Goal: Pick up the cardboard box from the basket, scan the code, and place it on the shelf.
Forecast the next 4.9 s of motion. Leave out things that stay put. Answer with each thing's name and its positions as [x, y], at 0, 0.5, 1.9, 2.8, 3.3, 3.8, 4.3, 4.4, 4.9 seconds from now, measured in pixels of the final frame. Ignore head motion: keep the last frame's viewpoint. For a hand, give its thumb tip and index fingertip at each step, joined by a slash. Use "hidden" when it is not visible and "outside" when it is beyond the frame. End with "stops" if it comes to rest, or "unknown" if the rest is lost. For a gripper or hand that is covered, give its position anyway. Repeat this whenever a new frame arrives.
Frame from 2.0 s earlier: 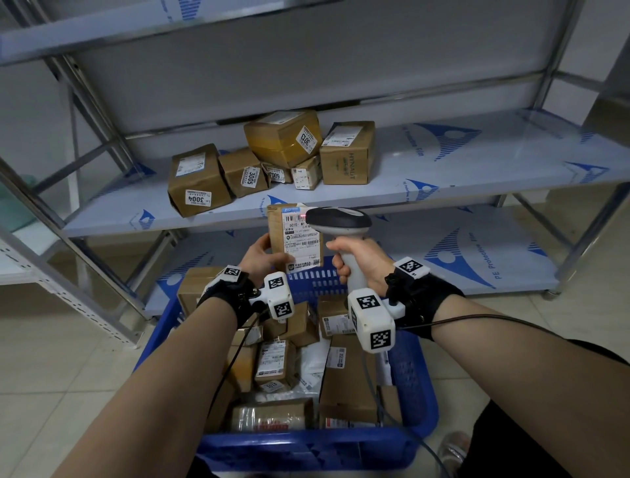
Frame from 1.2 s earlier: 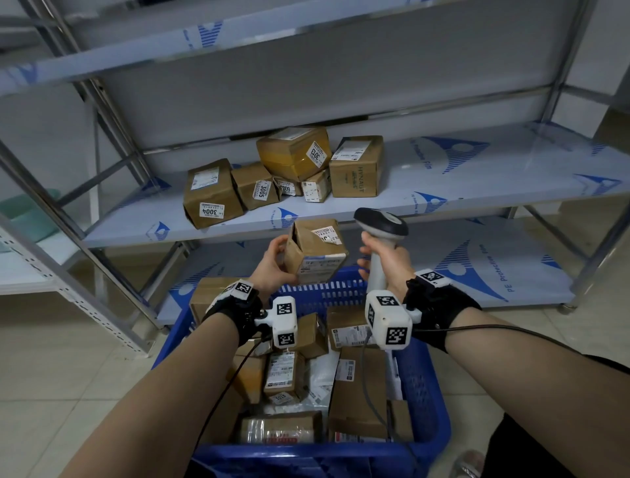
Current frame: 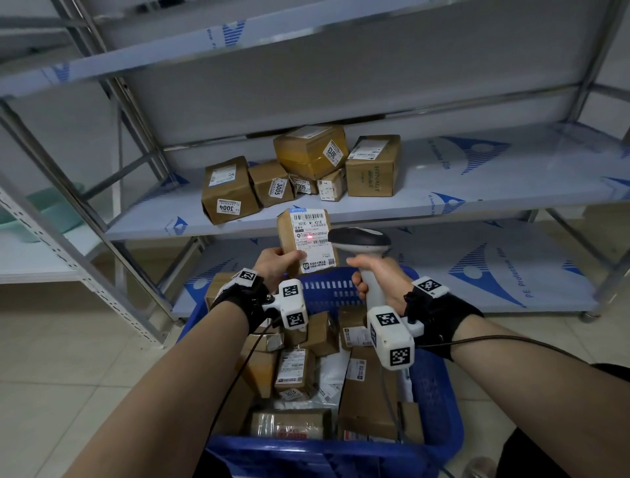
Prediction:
handheld barcode scanner: [362, 252] [361, 255] [364, 255] [387, 178] outside outside [421, 104] [416, 134] [413, 202]
small cardboard box with white shipping label: [306, 240] [304, 238] [304, 236] [313, 190] outside outside outside outside hidden
left hand: [302, 256]/[299, 257] [300, 253]/[293, 244] [299, 250]/[294, 241] [299, 206]/[296, 202] outside outside [359, 119]/[365, 111] [360, 156]/[367, 148] [363, 259]/[367, 253]
right hand: [347, 261]/[349, 266] [347, 269]/[350, 274] [348, 266]/[350, 270] [365, 182]/[365, 187] outside/[402, 2] [416, 4]/[419, 14] [395, 105]/[396, 117] [391, 139]/[393, 146] [389, 211]/[394, 217]

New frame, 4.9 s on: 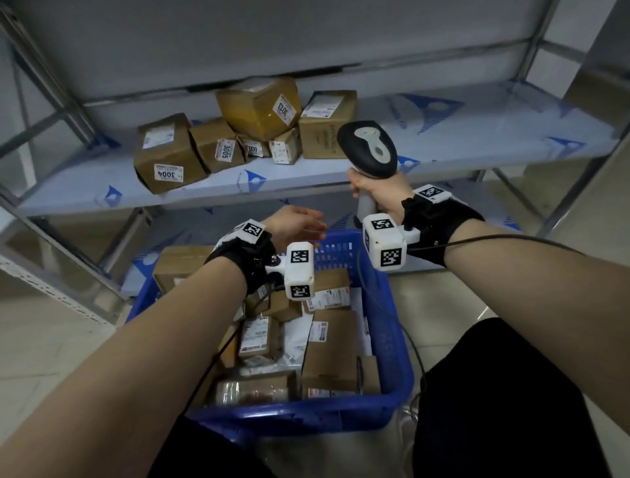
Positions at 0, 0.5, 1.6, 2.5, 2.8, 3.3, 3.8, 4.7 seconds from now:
handheld barcode scanner: [367, 164] [367, 193] [411, 198] [341, 220] [328, 233] [302, 252] [271, 250] [270, 259]
large cardboard box with white and blue label: [181, 268] [181, 268] [181, 268] [181, 268] [181, 268] [181, 268] [196, 264] [199, 265]
left hand: [319, 225]/[322, 219] [354, 293]/[357, 278] [354, 291]/[362, 272] [317, 329]/[322, 322] [299, 329]/[309, 325] [266, 292]/[268, 297] [206, 261]/[192, 241] [213, 293]/[215, 246]
right hand: [343, 174]/[348, 180] [343, 202]/[347, 204] [388, 204]/[386, 210] [314, 228]/[321, 232] [306, 239]/[316, 246] [289, 252]/[292, 262] [259, 251]/[264, 262] [258, 260]/[261, 271]

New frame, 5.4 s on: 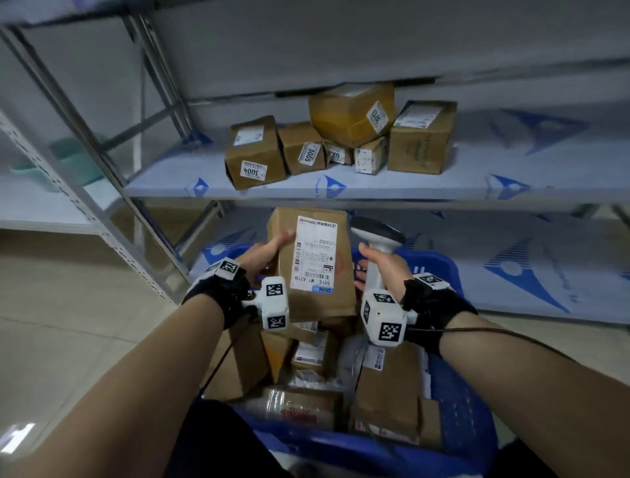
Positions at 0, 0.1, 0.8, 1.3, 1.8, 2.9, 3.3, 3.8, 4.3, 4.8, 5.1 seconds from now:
handheld barcode scanner: [376, 244] [390, 244] [433, 257] [379, 280] [370, 284] [382, 296] [383, 303] [388, 260] [379, 266] [384, 265] [388, 260]
large cardboard box with white and blue label: [311, 263] [326, 260] [359, 314] [331, 334] [337, 326] [345, 343] [347, 334] [331, 268] [328, 260] stops
left hand: [299, 232]/[285, 256] [315, 225]/[301, 247] [363, 296]/[350, 273] [314, 310]/[283, 304] [327, 300]/[309, 312] [340, 328]/[317, 329] [344, 342]/[333, 331] [318, 271]/[306, 260] [319, 266]/[302, 253] [318, 262]/[298, 250] [319, 258]/[298, 246]
right hand: [355, 248]/[356, 258] [370, 248]/[369, 257] [412, 261]/[412, 271] [360, 281]/[368, 293] [354, 284]/[361, 291] [365, 296]/[373, 303] [367, 303]/[366, 311] [371, 270]/[370, 271] [362, 278]/[365, 290] [366, 276]/[366, 286] [369, 270]/[371, 280]

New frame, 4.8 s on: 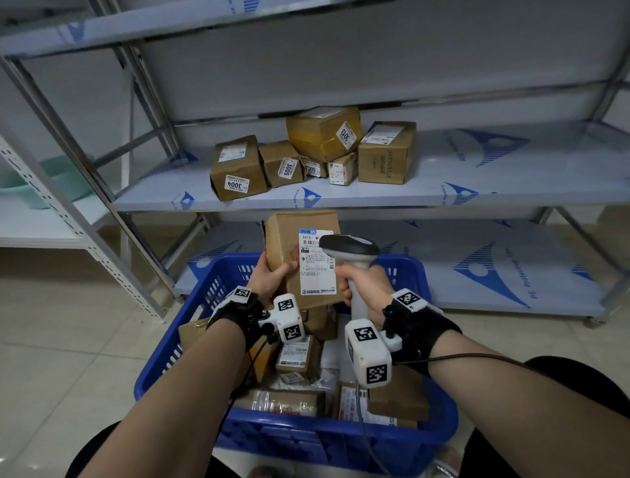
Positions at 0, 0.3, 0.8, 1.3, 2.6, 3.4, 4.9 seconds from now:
handheld barcode scanner: [351, 260] [354, 255] [368, 190] [375, 83] [403, 61] [362, 260] [356, 261]
large cardboard box with white and blue label: [305, 259] [305, 256] [303, 208] [278, 83] outside hidden hidden
small flat cardboard box with barcode label: [277, 319] [277, 319] [277, 319] hidden hidden hidden [315, 270]
left hand: [295, 262]/[278, 253] [296, 258]/[278, 249] [283, 209]/[275, 214] [239, 84]/[241, 101] [305, 7]/[305, 1] [297, 273]/[299, 272] [299, 250]/[298, 235]
right hand: [337, 270]/[337, 279] [339, 265]/[340, 274] [344, 196]/[346, 205] [349, 90]/[355, 96] [377, 67]/[381, 79] [346, 261]/[349, 276] [333, 256]/[346, 273]

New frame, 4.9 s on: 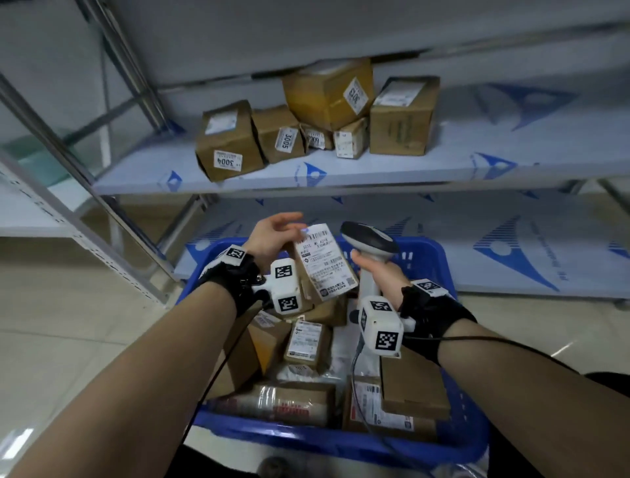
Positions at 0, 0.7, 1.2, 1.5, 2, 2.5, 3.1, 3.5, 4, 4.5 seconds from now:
handheld barcode scanner: [369, 251] [396, 241] [374, 254] [359, 255] [361, 258] [366, 258] [372, 256] [374, 247] [433, 129] outside
small flat cardboard box with barcode label: [321, 263] [347, 240] [311, 224] [310, 227] [312, 230] [317, 227] [318, 226] [318, 220] [319, 149] outside
left hand: [302, 239]/[301, 221] [342, 264]/[342, 248] [305, 255]/[302, 237] [304, 261]/[296, 238] [306, 264]/[294, 241] [310, 262]/[299, 240] [309, 260]/[299, 236] [309, 254]/[300, 233] [306, 197]/[299, 171] outside
right hand: [342, 248]/[357, 262] [370, 261]/[374, 258] [353, 268]/[355, 269] [341, 270]/[342, 273] [343, 274]/[346, 281] [350, 273]/[353, 283] [354, 270]/[355, 277] [354, 261]/[354, 262] [397, 149]/[402, 158] outside

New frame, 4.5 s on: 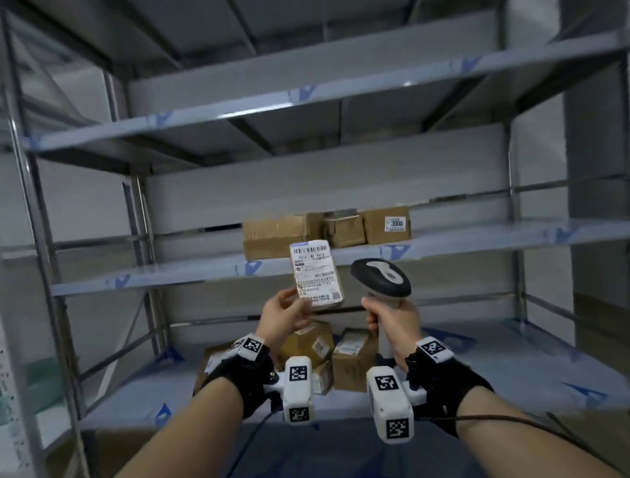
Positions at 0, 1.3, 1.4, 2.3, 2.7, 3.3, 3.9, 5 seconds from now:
handheld barcode scanner: [382, 289] [397, 278] [394, 284] outside outside outside outside outside
small flat cardboard box with barcode label: [316, 273] [364, 237] [362, 238] hidden hidden hidden hidden hidden
left hand: [307, 302]/[301, 291] [343, 256]/[353, 245] [331, 269]/[343, 260] outside outside outside outside outside/[269, 477]
right hand: [363, 300]/[366, 305] [382, 287]/[384, 290] [379, 294]/[380, 295] outside outside outside outside outside

